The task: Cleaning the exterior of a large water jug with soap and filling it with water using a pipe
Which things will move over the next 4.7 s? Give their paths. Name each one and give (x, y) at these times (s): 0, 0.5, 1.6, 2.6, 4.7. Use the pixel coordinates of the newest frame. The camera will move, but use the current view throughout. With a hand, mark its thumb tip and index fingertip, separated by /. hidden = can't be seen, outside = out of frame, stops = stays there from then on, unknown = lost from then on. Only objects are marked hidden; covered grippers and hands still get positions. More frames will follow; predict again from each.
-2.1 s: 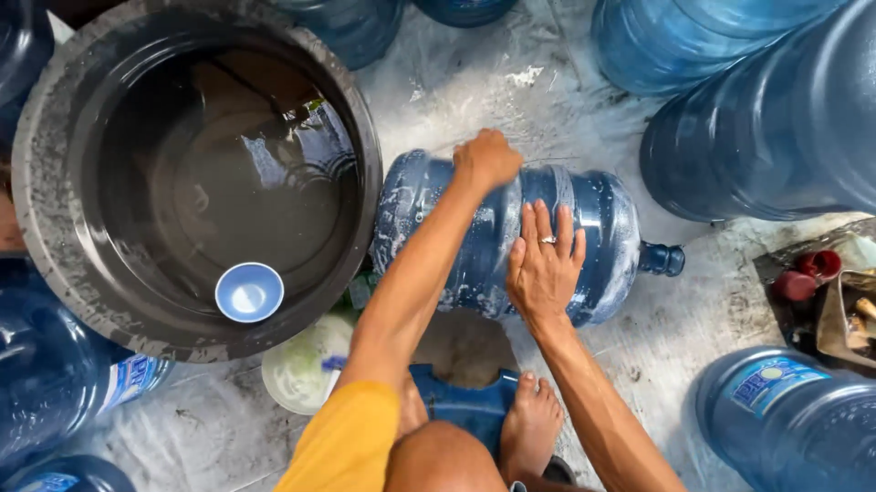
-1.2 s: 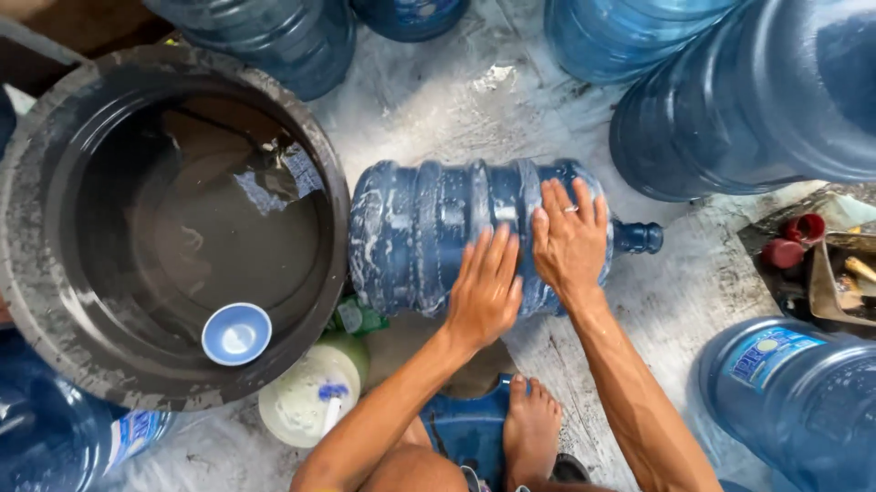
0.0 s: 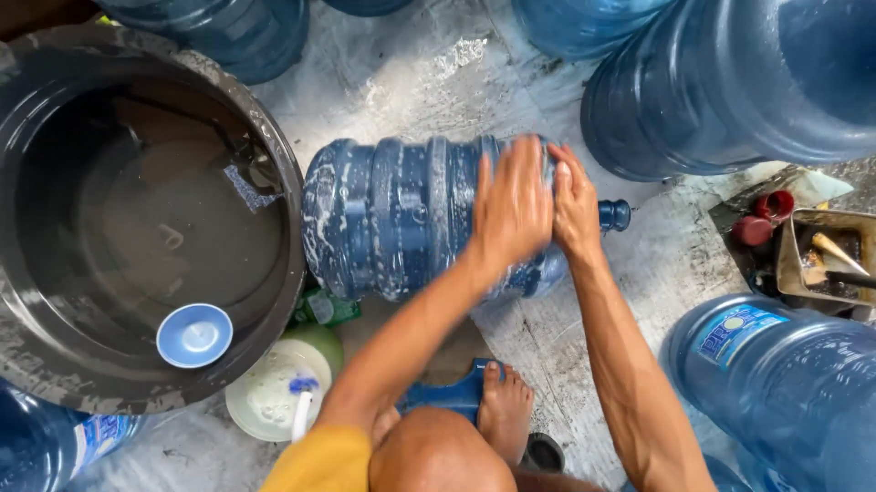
small light blue plastic cup: (194, 336) (194, 336) (194, 336) (194, 336) (201, 79)
small dark scouring pad: hidden (391, 221) (358, 233) (278, 357) hidden
left hand: (548, 197)/(541, 155) (391, 235)/(377, 185) (367, 241)/(350, 205) (296, 378)/(253, 335) (263, 84)/(146, 33)
right hand: (561, 169)/(547, 150) (535, 253)/(555, 218) (712, 240)/(708, 240) (483, 145)/(493, 125) (368, 92)/(391, 14)

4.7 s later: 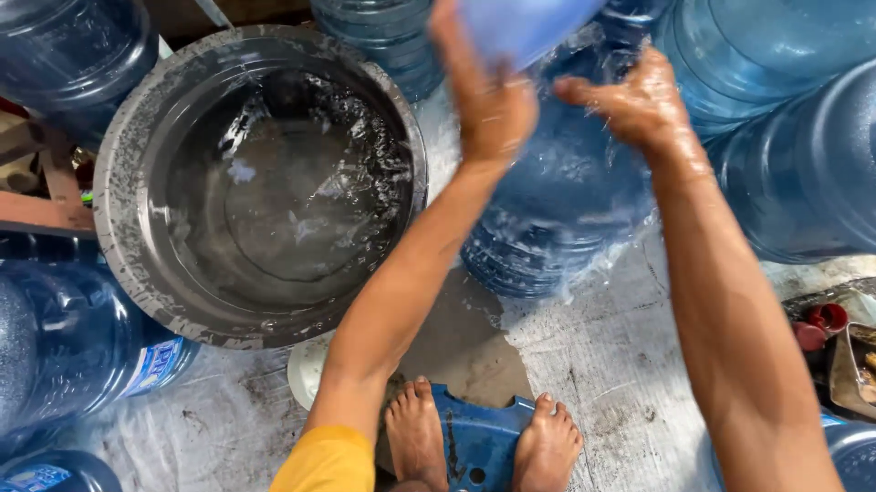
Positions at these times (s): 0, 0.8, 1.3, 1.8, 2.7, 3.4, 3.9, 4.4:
small light blue plastic cup: (527, 25) (440, 90) (468, 71) (500, 49) (463, 56) (383, 119) (354, 182) (526, 44)
left hand: (500, 60)/(448, 5) (465, 126)/(463, 106) unknown
right hand: (564, 87)/(594, 38) (570, 36)/(633, 2) (545, 62)/(630, 10) (547, 64)/(590, 37) (493, 108)/(512, 85) unknown

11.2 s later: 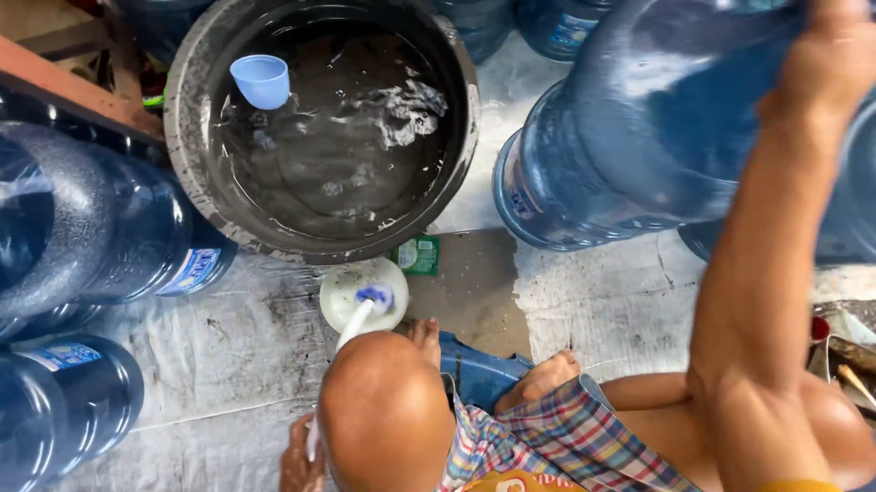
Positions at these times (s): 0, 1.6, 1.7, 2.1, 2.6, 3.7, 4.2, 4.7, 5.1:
long white pipe brush with blue bristles: (342, 342) (589, 79) (659, 59) (589, 74) (606, 127) (516, 308) (516, 301) stops
left hand: (328, 442)/(316, 419) (576, 106)/(567, 88) (638, 89)/(634, 40) (571, 107)/(557, 66) (594, 156)/(618, 102) (518, 309)/(506, 333) (517, 295)/(510, 330) (501, 300)/(502, 339) (510, 291)/(504, 326)

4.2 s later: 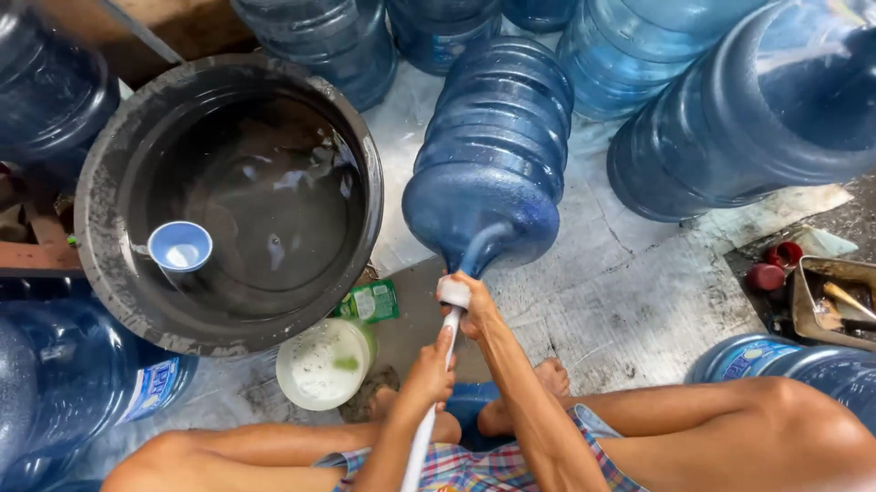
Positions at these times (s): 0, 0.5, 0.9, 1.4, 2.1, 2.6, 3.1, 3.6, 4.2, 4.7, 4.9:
left hand: (447, 327)/(451, 364) (430, 338)/(438, 378) (440, 324)/(444, 362) (442, 326)/(449, 367) (449, 307)/(460, 342) (440, 335)/(441, 374) (454, 333)/(448, 342) (460, 328)/(454, 339) (448, 358)/(442, 364) (450, 322)/(449, 352) (447, 326)/(451, 362)
right hand: (450, 274)/(443, 273) (441, 273)/(440, 276) (437, 270)/(442, 276) (449, 272)/(445, 275) (442, 276)/(442, 280) (451, 272)/(447, 267) (442, 274)/(445, 274) (441, 275)/(447, 275) (433, 285)/(440, 292) (442, 273)/(442, 279) (440, 279)/(443, 285)

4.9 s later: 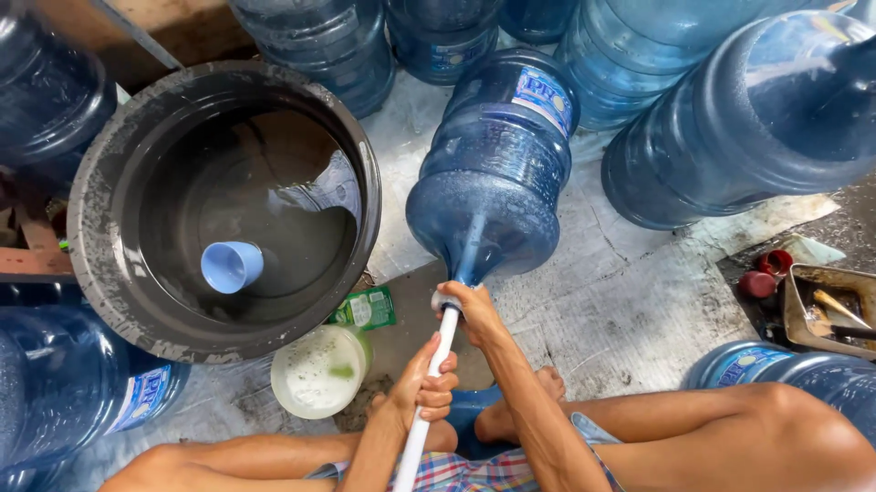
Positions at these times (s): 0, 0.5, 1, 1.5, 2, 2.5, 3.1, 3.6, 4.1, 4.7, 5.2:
long white pipe brush with blue bristles: (445, 335) (436, 328) (438, 331) (438, 336) (432, 331) (429, 338) (441, 326) (443, 337) (447, 344) (349, 278) (482, 62)
left hand: (445, 332)/(449, 369) (443, 334)/(440, 354) (434, 338)/(435, 371) (428, 362)/(428, 400) (432, 371)/(416, 390) (414, 425)/(422, 389) (446, 337)/(439, 357) (433, 342)/(437, 376) (443, 322)/(445, 362) (267, 327)/(301, 279) (196, 150)/(168, 114)
right hand: (438, 285)/(441, 291) (436, 280)/(434, 277) (436, 280)/(436, 287) (437, 268)/(436, 273) (439, 263)/(441, 267) (438, 260)/(438, 264) (434, 291)/(432, 295) (436, 292)/(436, 293) (435, 297)/(435, 302) (419, 193)/(422, 200) (508, 119)/(479, 146)

